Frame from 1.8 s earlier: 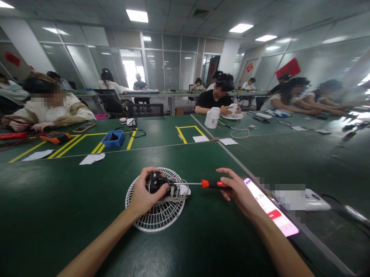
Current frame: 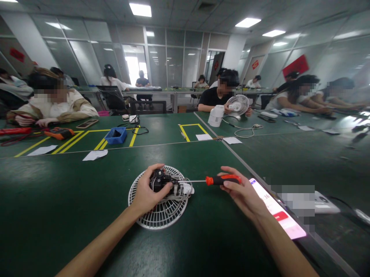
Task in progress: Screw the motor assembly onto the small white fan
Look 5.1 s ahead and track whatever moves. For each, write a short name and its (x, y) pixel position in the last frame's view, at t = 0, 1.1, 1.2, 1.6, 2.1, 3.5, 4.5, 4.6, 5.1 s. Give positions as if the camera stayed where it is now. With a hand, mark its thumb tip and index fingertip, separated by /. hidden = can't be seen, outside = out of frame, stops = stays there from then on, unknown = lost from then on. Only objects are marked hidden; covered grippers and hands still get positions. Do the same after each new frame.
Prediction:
right hand: (223, 180)/(222, 169) (228, 179)/(223, 168) (229, 181)/(224, 165) (228, 175)/(223, 167) (227, 176)/(224, 169) (229, 171)/(216, 169) (225, 171)/(219, 177) (225, 170)/(220, 179) (226, 184)/(229, 175)

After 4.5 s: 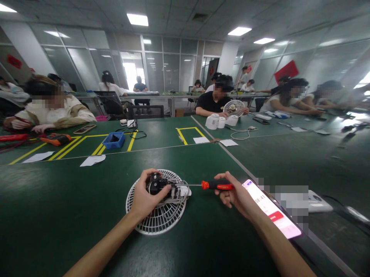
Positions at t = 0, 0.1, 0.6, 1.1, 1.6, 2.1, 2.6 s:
left hand: (169, 185)/(159, 173) (169, 185)/(159, 173) (168, 186)/(158, 173) (169, 187)/(158, 173) (169, 187)/(158, 174) (168, 187)/(157, 173) (166, 187)/(153, 168)
right hand: (221, 173)/(215, 179) (221, 171)/(216, 180) (222, 185)/(225, 177) (218, 184)/(223, 179) (216, 175)/(218, 178) (216, 174)/(217, 176) (212, 170)/(213, 175)

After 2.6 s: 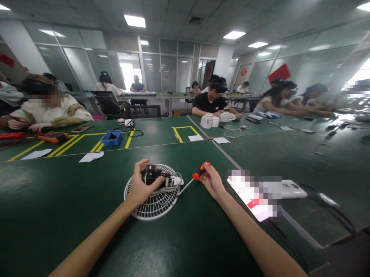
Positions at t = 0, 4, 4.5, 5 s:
white fan grille with motor assembly: (153, 191) hidden hidden (63, 185)
red and black screwdriver: (196, 176) (206, 184) stops
right hand: (203, 162)/(204, 168) (170, 203)/(164, 197) stops

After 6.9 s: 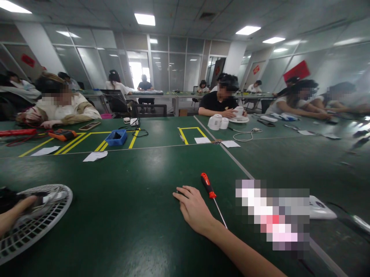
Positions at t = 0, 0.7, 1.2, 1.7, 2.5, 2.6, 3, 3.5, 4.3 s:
white fan grille with motor assembly: (101, 194) (123, 188) (159, 183) (165, 182) stops
right hand: (181, 202)/(172, 195) (179, 203)/(171, 197) (176, 206)/(171, 207) (176, 207)/(171, 210) (178, 211)/(173, 209) (179, 210)/(174, 209) (180, 210)/(177, 211) (176, 207)/(174, 214) (176, 206)/(176, 215)

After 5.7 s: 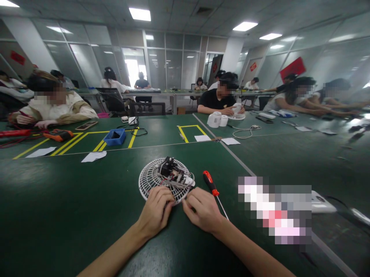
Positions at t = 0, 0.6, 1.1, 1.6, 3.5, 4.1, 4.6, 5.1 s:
red and black screwdriver: (215, 192) (210, 181) (215, 186) (203, 199) (202, 187) (203, 185) (202, 187) (202, 197)
left hand: (170, 201)/(174, 200) (168, 198)/(172, 198) (162, 214)/(169, 215) (168, 221)/(174, 220) (161, 200)/(162, 198) (160, 203)/(165, 201) (161, 206)/(166, 202) (158, 207)/(166, 204)
right hand: (185, 198)/(189, 209) (207, 183)/(205, 180) (209, 182)/(210, 171) (203, 184)/(205, 175) (208, 180)/(221, 176) (209, 182)/(220, 171) (211, 178)/(215, 174) (210, 184)/(215, 195)

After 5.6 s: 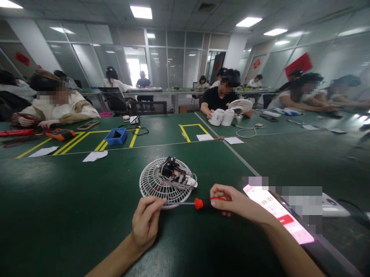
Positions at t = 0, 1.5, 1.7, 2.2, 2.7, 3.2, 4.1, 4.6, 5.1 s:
white fan grille with motor assembly: (166, 182) (166, 182) (169, 182) (166, 185) (163, 192) stops
red and black screwdriver: (200, 204) (215, 200) (219, 191) (214, 189) (214, 193) stops
left hand: (156, 206)/(165, 199) (171, 207)/(166, 174) (169, 177)/(162, 160) (171, 175)/(164, 164) (170, 182)/(162, 170) (169, 180)/(161, 164) (173, 178)/(173, 165) (172, 179)/(172, 167) (172, 178)/(174, 168)
right hand: (209, 203)/(213, 201) (217, 209)/(216, 202) (219, 194)/(219, 193) (213, 189)/(215, 192) (213, 195)/(214, 197) (218, 202)/(218, 195) (216, 193)/(214, 200) (216, 196)/(219, 196) (219, 204)/(223, 196)

